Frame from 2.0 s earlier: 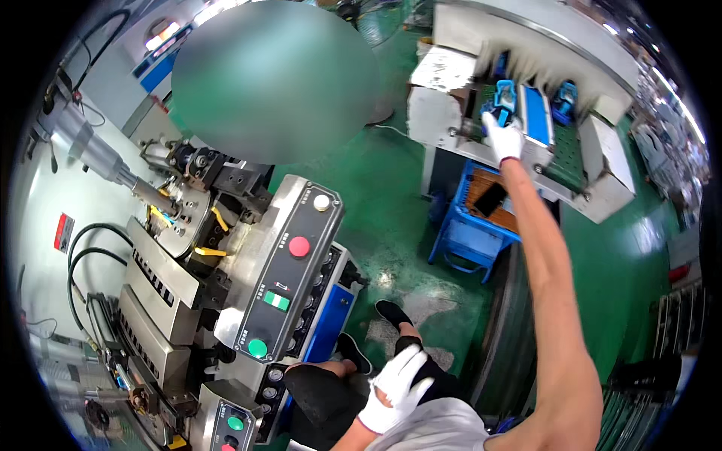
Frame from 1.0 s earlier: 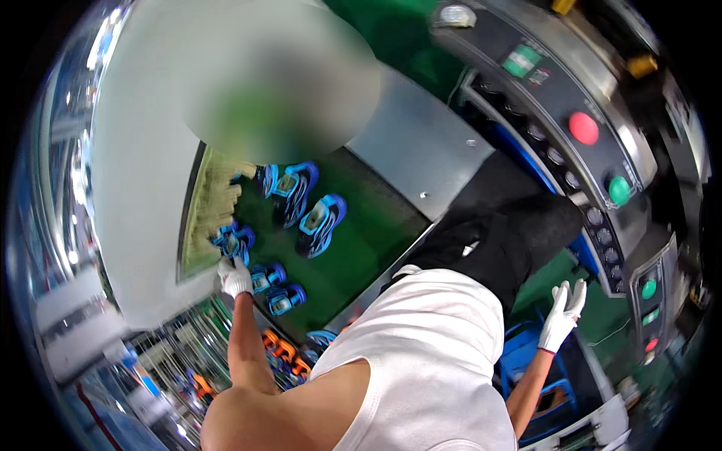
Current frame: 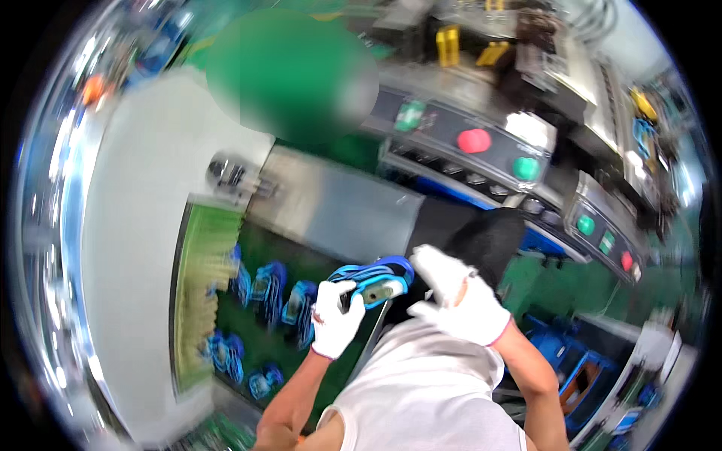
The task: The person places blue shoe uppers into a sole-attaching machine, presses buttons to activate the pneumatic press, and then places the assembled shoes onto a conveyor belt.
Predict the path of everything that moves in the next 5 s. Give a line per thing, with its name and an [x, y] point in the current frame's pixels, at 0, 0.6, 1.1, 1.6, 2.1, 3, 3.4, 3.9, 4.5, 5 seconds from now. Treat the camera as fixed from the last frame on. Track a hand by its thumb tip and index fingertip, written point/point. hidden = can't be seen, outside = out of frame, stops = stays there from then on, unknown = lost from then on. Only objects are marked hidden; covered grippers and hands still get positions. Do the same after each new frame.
blue and black sneaker: [372, 283] [562, 307] [553, 315] [617, 276] [629, 138] [648, 124] stops
blue and black sneaker: [673, 136] [673, 136] [619, 131] [670, 187] [538, 231] [527, 258] [620, 356] [602, 444] hidden hidden
blue and black sneaker: [300, 310] [300, 310] [300, 310] [300, 310] [300, 310] [300, 310] [300, 310] [300, 310] [300, 310] [319, 321]
left hand: [356, 298]/[352, 288] [629, 179]/[643, 158] [624, 111]/[626, 107] [654, 151]/[662, 150] [481, 263]/[500, 260] [490, 248]/[508, 243] [585, 345]/[608, 348] [535, 391]/[556, 391] [302, 231]/[298, 228] [307, 326]/[298, 322]
right hand: [423, 298]/[425, 256] [551, 326]/[547, 315] [534, 339]/[533, 335] [600, 298]/[600, 300] [626, 127]/[632, 136] [548, 207]/[581, 193] [546, 343]/[585, 348] [603, 434]/[596, 442] [577, 399]/[578, 402] [497, 279]/[506, 246]

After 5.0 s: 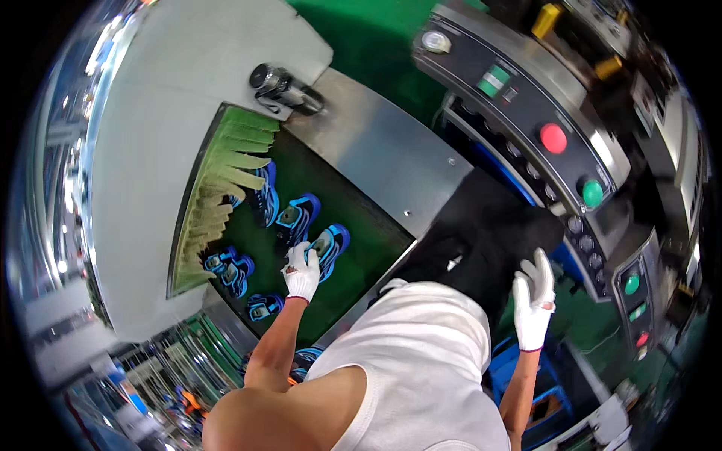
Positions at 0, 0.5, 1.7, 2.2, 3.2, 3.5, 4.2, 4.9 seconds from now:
blue and black sneaker: [326, 250] [391, 181] [577, 264] [612, 64] [588, 40] [622, 23] stops
blue and black sneaker: outside outside [581, 2] [365, 111] [369, 129] [373, 125] [566, 361] outside
left hand: [313, 252]/[306, 245] [439, 205]/[443, 178] unknown
right hand: [514, 283]/[537, 255] [415, 223]/[423, 199] [539, 304]/[566, 286] [624, 86]/[626, 84] [569, 16]/[586, 30] [525, 108]/[578, 82] [502, 332]/[556, 341] [582, 446]/[566, 448]

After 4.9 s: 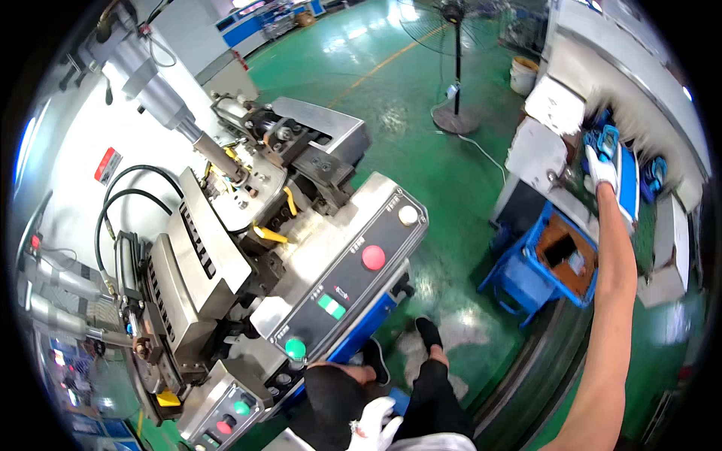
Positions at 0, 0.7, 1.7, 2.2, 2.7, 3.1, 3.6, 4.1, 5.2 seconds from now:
blue and black sneaker: [224, 177] [224, 177] [224, 177] [224, 177] [224, 177] [264, 191] [233, 242] [310, 420] [340, 436]
blue and black sneaker: hidden hidden outside outside [418, 366] [438, 340] [412, 297] [266, 190] [230, 183]
left hand: [397, 419]/[391, 402] outside outside outside [260, 248]/[237, 224] [255, 177]/[254, 169] [204, 252]/[200, 234] [337, 445]/[341, 438] [340, 409]/[344, 402]
right hand: [586, 145]/[597, 161] [346, 408]/[338, 379] [317, 440]/[291, 427] outside/[287, 450] [438, 391]/[438, 371] [452, 379]/[455, 362] [437, 328]/[445, 308] [262, 190]/[278, 170] [361, 422]/[368, 373]

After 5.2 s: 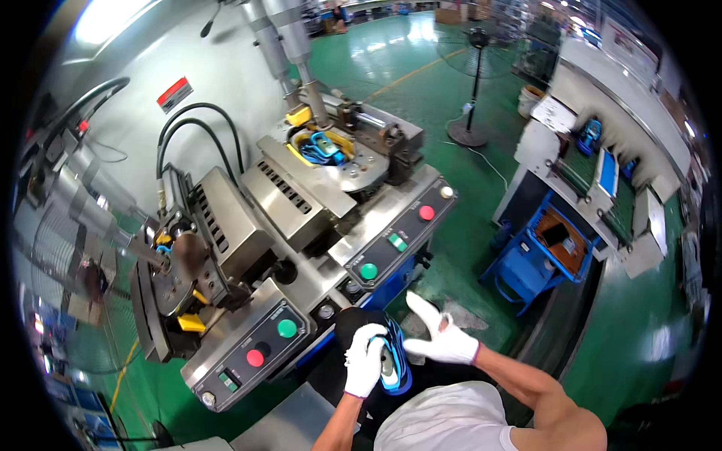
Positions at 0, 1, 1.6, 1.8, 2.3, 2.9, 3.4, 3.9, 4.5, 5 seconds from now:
blue and black sneaker: [164, 250] [164, 250] [164, 250] [164, 250] [164, 250] [197, 267] [177, 271] outside outside [262, 448]
blue and black sneaker: outside outside outside outside outside [369, 350] [355, 335] [209, 301] [213, 254] [175, 274]
left hand: [380, 341]/[385, 332] [445, 361]/[445, 346] outside outside [308, 446]/[294, 444] [203, 281]/[182, 271] [169, 265]/[146, 260] outside outside outside
right hand: [404, 347]/[411, 299] [618, 197]/[631, 199] [446, 302]/[443, 283] [383, 341]/[366, 323] [326, 449]/[304, 441] [395, 364]/[383, 326] [386, 355]/[378, 318] [225, 302]/[218, 289] [206, 262]/[211, 253] [252, 376]/[224, 339]

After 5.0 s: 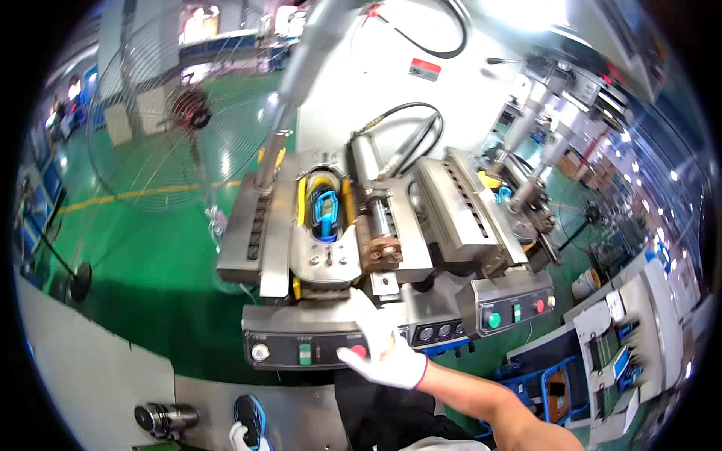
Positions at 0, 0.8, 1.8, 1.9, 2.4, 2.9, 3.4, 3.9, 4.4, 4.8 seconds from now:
blue and black sneaker: [249, 419] [518, 381] [613, 354] hidden hidden hidden hidden [628, 330] stops
blue and black sneaker: [503, 195] [503, 195] [503, 195] [503, 195] [503, 195] [503, 195] [503, 195] [503, 195] [478, 222] [528, 232]
blue and black sneaker: outside outside outside outside outside outside [446, 420] [556, 369] [530, 362] [536, 340]
left hand: [261, 438]/[245, 427] [486, 396]/[487, 373] [391, 408]/[387, 403] [326, 417]/[321, 414] unknown
right hand: [341, 355]/[349, 301] [451, 426]/[488, 394] [607, 351]/[608, 350] [581, 359]/[582, 358] [463, 373]/[467, 356] [449, 364]/[448, 341] [406, 429]/[400, 403] [509, 405]/[508, 393] [493, 415]/[490, 408] [513, 378]/[518, 370]

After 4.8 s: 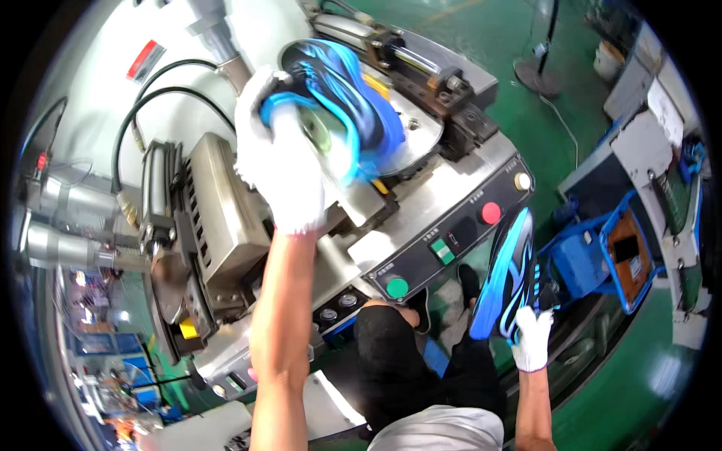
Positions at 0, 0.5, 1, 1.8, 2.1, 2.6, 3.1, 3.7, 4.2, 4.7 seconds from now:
blue and black sneaker: [338, 110] [355, 381] [361, 371] [385, 393] [485, 417] [698, 266] hidden hidden hidden hidden
blue and black sneaker: [169, 264] [169, 264] [169, 264] [169, 264] [169, 264] [169, 264] [169, 264] [169, 264] [169, 264] [189, 264]
blue and black sneaker: [510, 276] [346, 85] [340, 97] [320, 89] stops
blue and black sneaker: hidden hidden hidden hidden hidden hidden hidden outside [308, 444] [394, 375]
left hand: [282, 107]/[268, 82] [371, 397]/[379, 388] [367, 397]/[379, 390] [372, 377]/[381, 366] [463, 384]/[482, 376] [526, 417]/[551, 407] [333, 407]/[334, 403] outside [306, 446]/[299, 442] [201, 283]/[182, 271]
right hand: [515, 310]/[528, 285] [352, 81]/[372, 68] [334, 92]/[355, 75] [367, 327]/[370, 275] [449, 430]/[494, 384] [689, 259]/[691, 264] [687, 260]/[690, 269] [395, 358]/[379, 335] [330, 441]/[317, 429] [410, 410]/[402, 358]

